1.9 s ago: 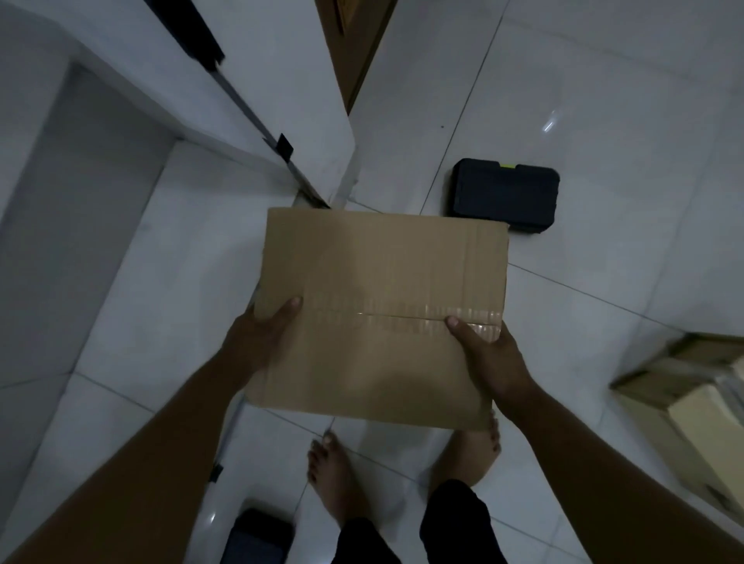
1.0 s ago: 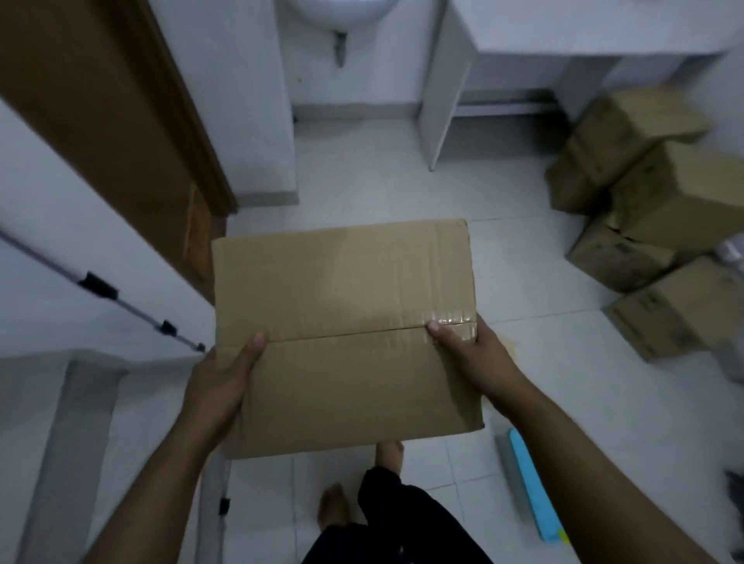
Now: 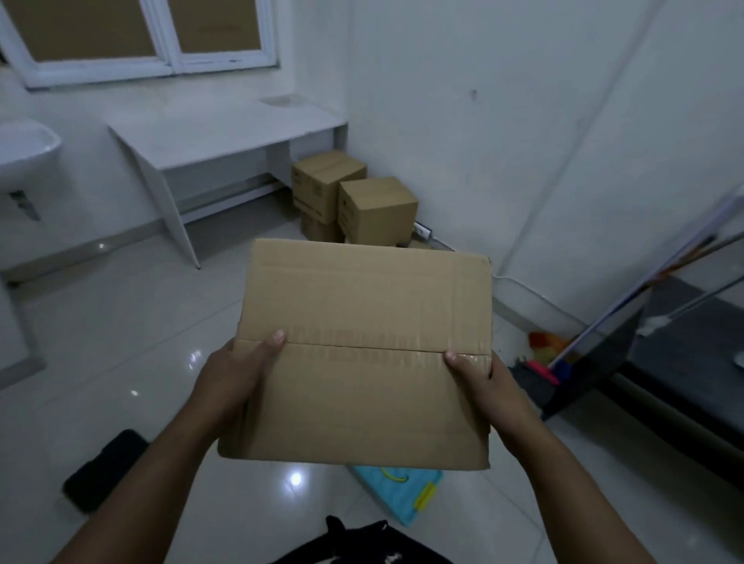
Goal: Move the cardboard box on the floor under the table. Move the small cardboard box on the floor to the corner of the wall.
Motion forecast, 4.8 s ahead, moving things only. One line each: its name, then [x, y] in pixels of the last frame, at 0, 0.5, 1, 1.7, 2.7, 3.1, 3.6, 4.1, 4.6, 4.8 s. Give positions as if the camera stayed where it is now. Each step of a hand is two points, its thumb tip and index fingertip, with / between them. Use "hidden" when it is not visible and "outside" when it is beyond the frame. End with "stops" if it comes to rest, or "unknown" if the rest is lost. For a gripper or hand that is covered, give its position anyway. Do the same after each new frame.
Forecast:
large brown cardboard box: [363, 351] [416, 310] [428, 249] [451, 204] [446, 188] [440, 210] [435, 231] [429, 237] [433, 226] [434, 222]
left hand: [278, 325]/[263, 332] [369, 269]/[344, 284] [389, 204]/[373, 222] [436, 165]/[413, 185] [427, 153]/[412, 169] [422, 178]/[410, 196] [420, 204]/[410, 218] [417, 212]/[401, 226] [424, 219]/[404, 221] [420, 209]/[406, 212]
right hand: [452, 348]/[458, 337] [503, 299]/[500, 296] [492, 229]/[494, 233] [507, 179]/[507, 180] [483, 158]/[484, 160] [472, 180]/[472, 182] [459, 203]/[457, 206] [456, 212]/[454, 214] [463, 201]/[461, 203] [461, 196]/[458, 194]

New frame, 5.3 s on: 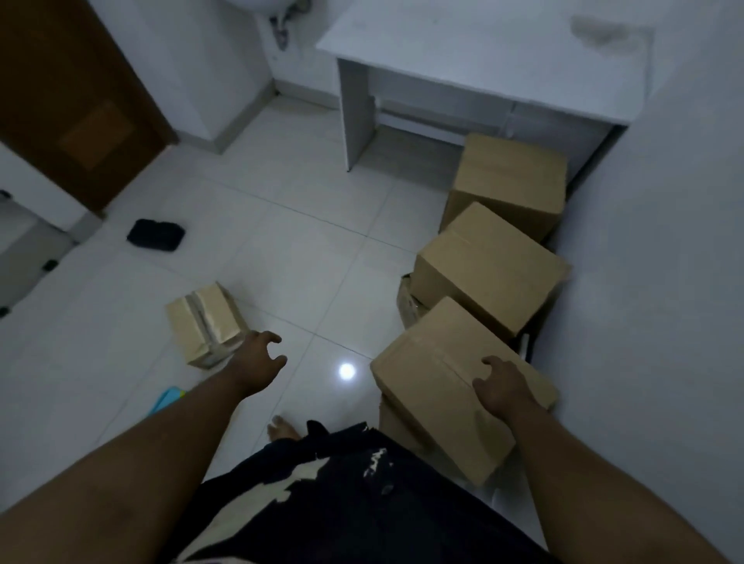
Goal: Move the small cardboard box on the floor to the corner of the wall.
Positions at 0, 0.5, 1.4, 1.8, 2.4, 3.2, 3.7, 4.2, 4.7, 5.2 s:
left hand: [285, 359]/[277, 343] [175, 395]/[167, 383] outside outside outside outside outside outside [68, 225]/[78, 222] [161, 271]/[166, 268]
right hand: [476, 380]/[485, 362] [368, 359]/[378, 338] [152, 345]/[156, 329] [120, 303]/[127, 289] [85, 290]/[103, 276] outside outside/[30, 265] [94, 256]/[121, 255] [117, 285]/[144, 296] [174, 313]/[194, 327]

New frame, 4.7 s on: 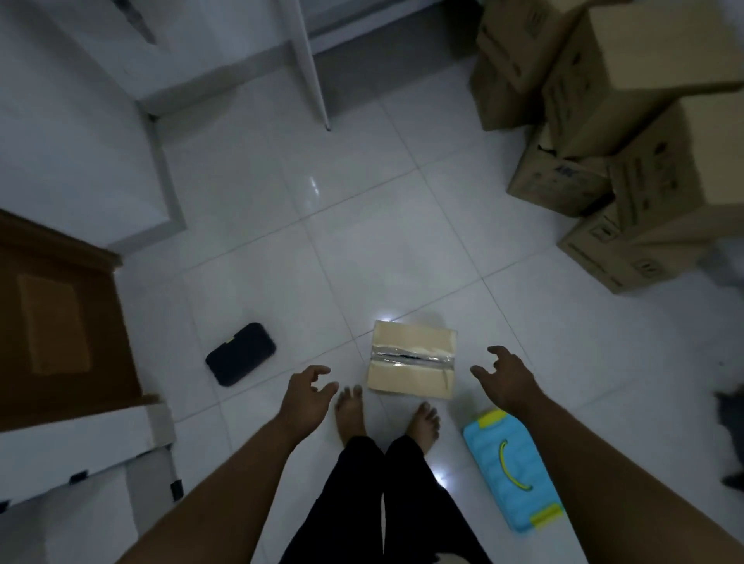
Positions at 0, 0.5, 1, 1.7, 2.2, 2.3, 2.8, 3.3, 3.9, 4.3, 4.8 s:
small taped cardboard box: [412, 359] [412, 359] [411, 359] [423, 352] [462, 396] [467, 428] outside outside outside outside outside
left hand: [338, 384]/[332, 373] [369, 353]/[360, 348] [393, 338]/[390, 351] [403, 333]/[375, 333] [422, 377]/[386, 354] [416, 416]/[381, 386] outside/[507, 562] outside outside outside outside
right hand: [471, 371]/[490, 355] [443, 364]/[462, 358] [435, 358]/[446, 361] [474, 342]/[495, 345] [566, 399]/[580, 394] [584, 443]/[597, 431] outside outside outside outside outside

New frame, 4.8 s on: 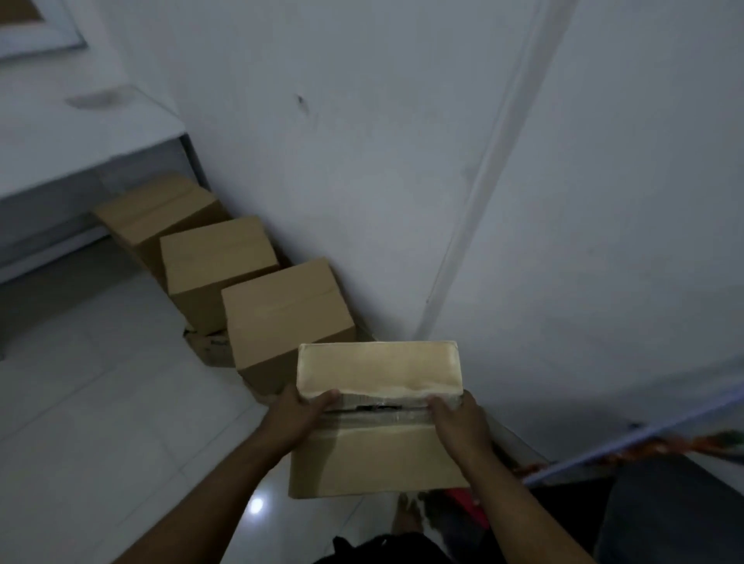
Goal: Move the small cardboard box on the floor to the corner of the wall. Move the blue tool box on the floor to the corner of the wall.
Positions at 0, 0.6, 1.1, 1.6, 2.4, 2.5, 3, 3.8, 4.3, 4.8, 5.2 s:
left hand: [339, 389]/[318, 381] [362, 394]/[342, 408] [354, 417]/[342, 429] [344, 439]/[324, 439] outside outside outside outside outside outside outside
right hand: [431, 395]/[440, 394] [415, 389]/[421, 388] [393, 407]/[398, 404] [398, 417]/[405, 405] [380, 424]/[373, 402] [364, 427]/[359, 403] [256, 552]/[254, 508] outside outside outside outside

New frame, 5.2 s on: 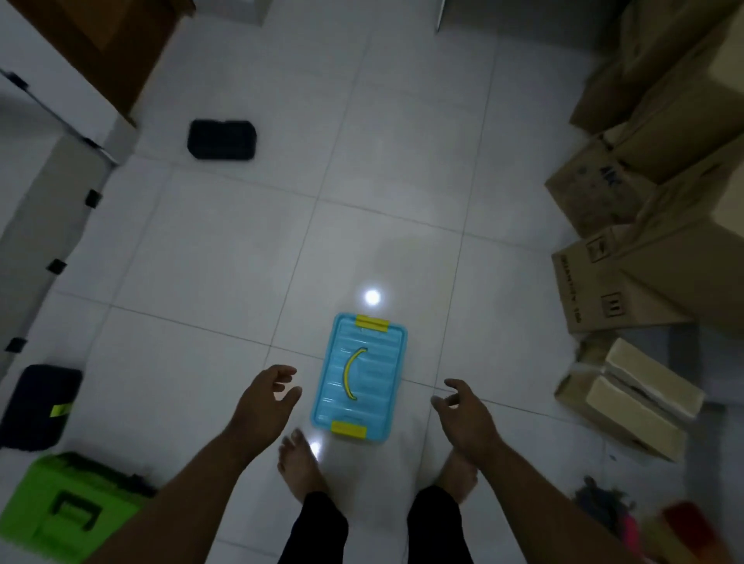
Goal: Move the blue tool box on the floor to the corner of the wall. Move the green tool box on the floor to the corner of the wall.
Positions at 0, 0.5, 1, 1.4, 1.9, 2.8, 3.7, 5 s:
blue tool box with yellow handle: [359, 377] [362, 374] [431, 353] [525, 364] [536, 371] stops
left hand: [297, 392]/[294, 376] [339, 378]/[327, 368] [399, 351]/[401, 343] [492, 363]/[493, 356] [493, 362]/[484, 357] [312, 393]/[310, 390] outside outside
right hand: [432, 397]/[443, 384] [390, 379]/[399, 371] [465, 359]/[468, 353] [558, 382]/[558, 371] [557, 395]/[569, 384] [539, 406]/[539, 381] [57, 495]/[41, 484] outside

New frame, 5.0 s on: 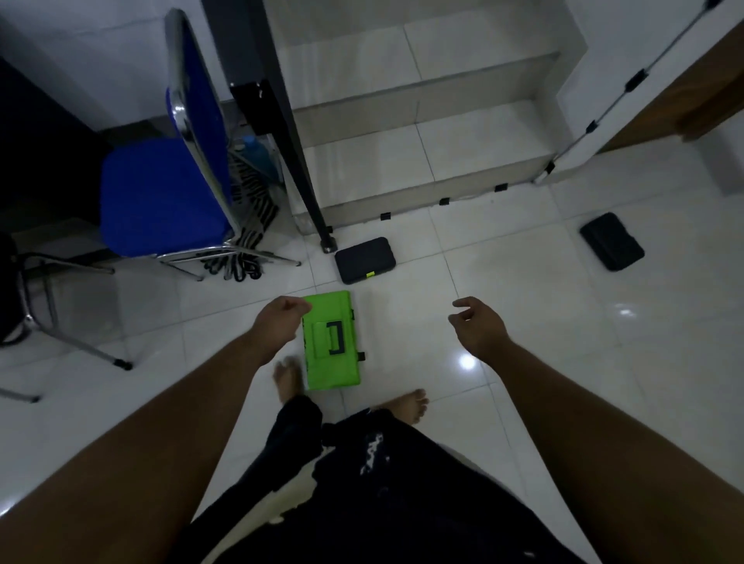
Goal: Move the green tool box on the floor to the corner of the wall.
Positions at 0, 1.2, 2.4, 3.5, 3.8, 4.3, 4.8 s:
green tool box with black handle: [331, 340] [331, 335] [635, 484] outside outside outside outside
left hand: [310, 304]/[306, 307] [320, 333]/[309, 334] [632, 460]/[624, 429] outside outside outside/[728, 551] outside/[730, 535]
right hand: [454, 318]/[455, 308] [345, 334]/[354, 333] [662, 514]/[665, 516] outside outside outside outside

